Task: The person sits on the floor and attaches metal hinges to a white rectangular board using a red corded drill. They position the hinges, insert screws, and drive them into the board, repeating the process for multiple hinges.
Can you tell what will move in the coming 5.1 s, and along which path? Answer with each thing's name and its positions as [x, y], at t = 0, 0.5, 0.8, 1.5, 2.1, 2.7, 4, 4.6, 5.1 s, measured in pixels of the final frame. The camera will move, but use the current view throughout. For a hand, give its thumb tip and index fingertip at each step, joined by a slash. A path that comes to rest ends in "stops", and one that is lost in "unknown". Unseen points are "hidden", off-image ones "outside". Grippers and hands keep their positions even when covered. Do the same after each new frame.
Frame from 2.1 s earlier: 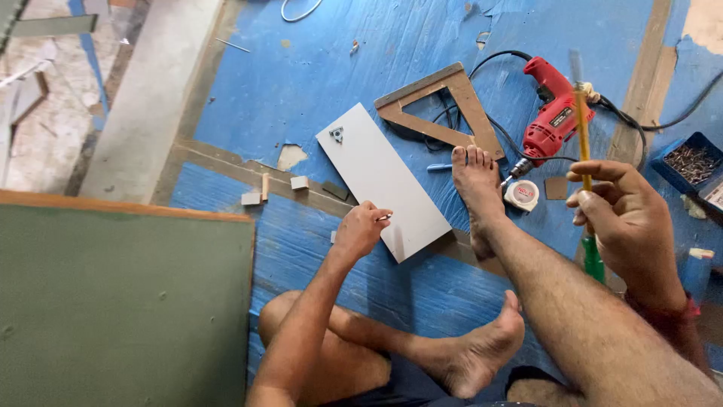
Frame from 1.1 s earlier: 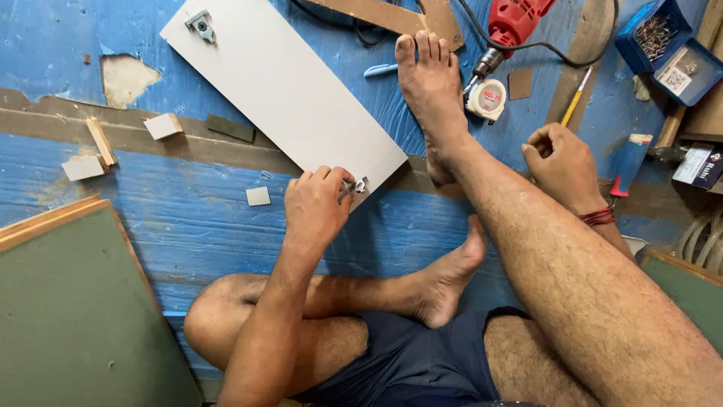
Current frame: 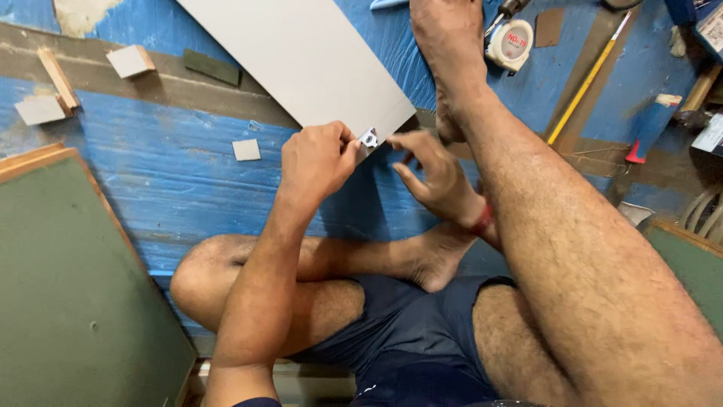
small metal hinge: [368, 140] [376, 134] [380, 133] [377, 137] [377, 137] [379, 138] [391, 128] [384, 127] [385, 126]
left hand: [360, 143]/[350, 143] [355, 137]/[348, 130] [350, 130]/[344, 122] [350, 131]/[344, 121] [350, 130]/[344, 121] [352, 131]/[345, 125] [339, 123]/[323, 138] [373, 137]/[356, 157] [375, 129]/[359, 150]

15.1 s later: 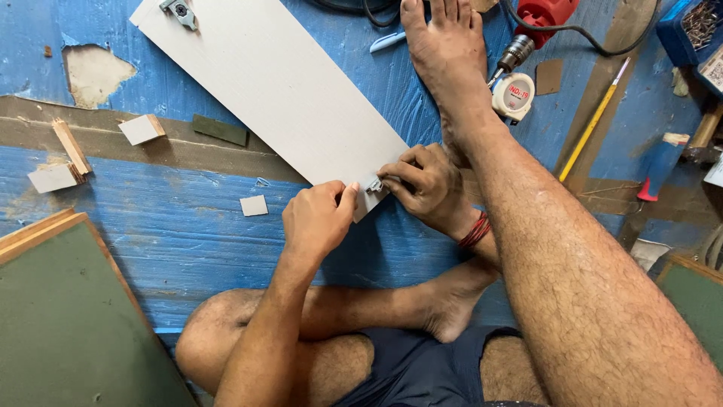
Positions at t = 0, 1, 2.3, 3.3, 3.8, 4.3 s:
left hand: [357, 183]/[347, 207] [364, 187]/[349, 202] [370, 186]/[353, 201] [347, 177]/[343, 201] [286, 166]/[288, 188] [290, 169]/[290, 191]
right hand: [425, 26]/outside [424, 27]/outside [415, 25]/outside stops

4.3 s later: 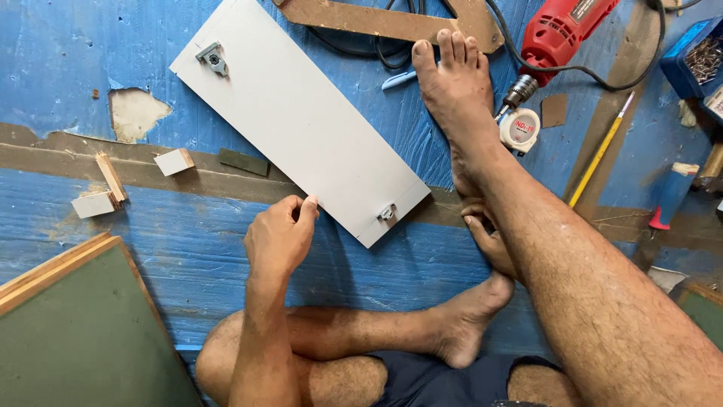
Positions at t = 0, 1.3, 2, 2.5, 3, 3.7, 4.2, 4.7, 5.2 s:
red corded drill: [561, 29] [561, 29] [561, 29] [561, 29] [561, 29] [561, 29] [563, 25] outside [564, 216]
wooden triangular set square: [390, 11] [390, 11] [390, 11] [390, 11] [390, 11] [390, 11] [390, 11] outside outside
left hand: [313, 199]/[311, 219] [294, 182]/[294, 199] [345, 202]/[352, 215] [481, 178]/[511, 176] [451, 231]/[461, 252] [453, 224]/[486, 254] [414, 259]/[434, 252] [409, 265]/[427, 271] [380, 248]/[397, 240]
right hand: [428, 68]/[427, 46] [457, 84]/[458, 57] [434, 84]/[436, 58] [581, 149]/[577, 126] [493, 51]/[501, 36] [577, 117]/[572, 100] [437, 76]/[438, 58] [442, 85]/[442, 54] [555, 275]/[533, 187]

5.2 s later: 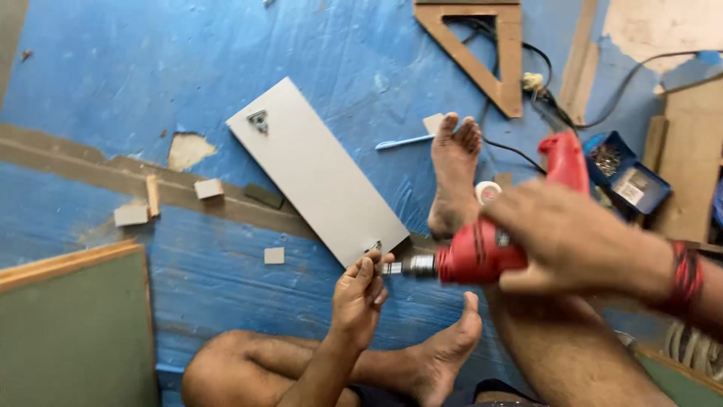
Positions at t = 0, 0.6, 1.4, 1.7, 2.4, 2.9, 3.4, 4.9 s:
red corded drill: [514, 243] [478, 261] [471, 259] [468, 267] [483, 311] [477, 329] [480, 322] [489, 321]
wooden triangular set square: [480, 40] [445, 74] stops
small metal screw: hidden [376, 275] [372, 269] [375, 270] [382, 275] [384, 266] [395, 254] [409, 260]
left hand: [370, 261]/[384, 257] [352, 267]/[363, 260] [351, 269]/[358, 262] [354, 267]/[366, 261] [373, 274]/[383, 273] [377, 270]/[389, 267] [392, 272]/[410, 269] [400, 287]/[435, 286]
right hand: [500, 272]/[483, 207] [478, 294]/[468, 234] [471, 292]/[467, 233] [463, 294]/[477, 247] [551, 350]/[466, 274] [526, 367]/[483, 291] [531, 364]/[499, 293] [460, 173]/[480, 147]

